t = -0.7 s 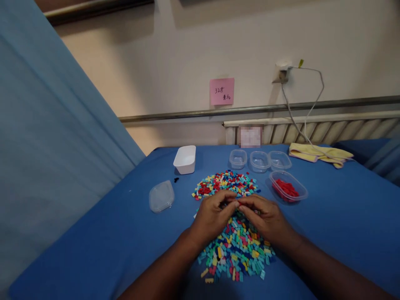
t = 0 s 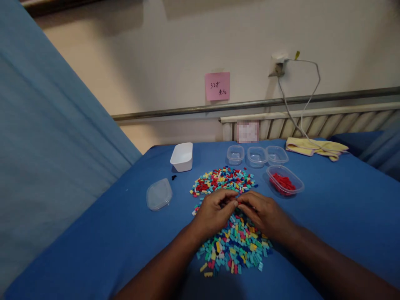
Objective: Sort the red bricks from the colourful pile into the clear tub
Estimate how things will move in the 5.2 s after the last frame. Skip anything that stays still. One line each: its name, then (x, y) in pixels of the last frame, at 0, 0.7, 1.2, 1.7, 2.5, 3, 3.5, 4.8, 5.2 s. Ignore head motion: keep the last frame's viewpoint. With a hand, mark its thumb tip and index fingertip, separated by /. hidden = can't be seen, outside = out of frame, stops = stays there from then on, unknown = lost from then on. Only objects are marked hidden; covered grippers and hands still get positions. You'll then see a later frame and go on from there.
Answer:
small red brick: (239, 202) (265, 176) hidden hidden hidden hidden hidden hidden hidden
pile of colourful bricks: (231, 227) (231, 227) (231, 227) (231, 227) (229, 223) (223, 228) (224, 229) (235, 218) (236, 220)
left hand: (237, 203)/(240, 197) (231, 196)/(234, 192) (209, 178)/(210, 176) (206, 177)/(207, 175) (215, 190)/(208, 176) (215, 199)/(221, 192) (204, 192)/(207, 195) (226, 250)/(218, 213) (229, 237)/(217, 207)
right hand: (240, 207)/(235, 206) (268, 181)/(262, 179) (287, 170)/(284, 166) (277, 179)/(276, 168) (240, 203)/(237, 185) (229, 206)/(224, 192) (224, 214)/(221, 193) (255, 259)/(241, 216) (250, 239)/(245, 205)

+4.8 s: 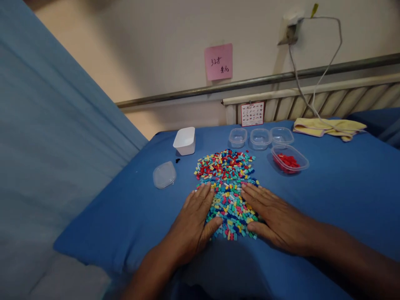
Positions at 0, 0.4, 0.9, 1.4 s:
left hand: (221, 221)/(216, 191) (224, 211)/(215, 187) (234, 225)/(229, 197) (234, 232)/(231, 204)
right hand: (247, 229)/(237, 194) (244, 213)/(242, 184) (233, 231)/(229, 197) (235, 237)/(227, 205)

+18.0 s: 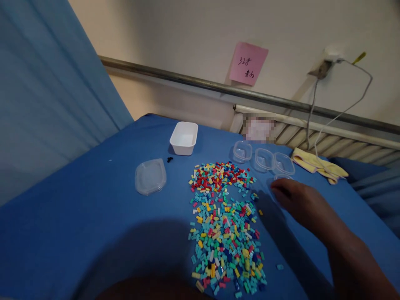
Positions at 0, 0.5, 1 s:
pile of colourful bricks: (225, 225) (225, 225) (224, 216)
right hand: (272, 189)/(269, 190) (278, 230)/(269, 220) (271, 299)/(255, 264)

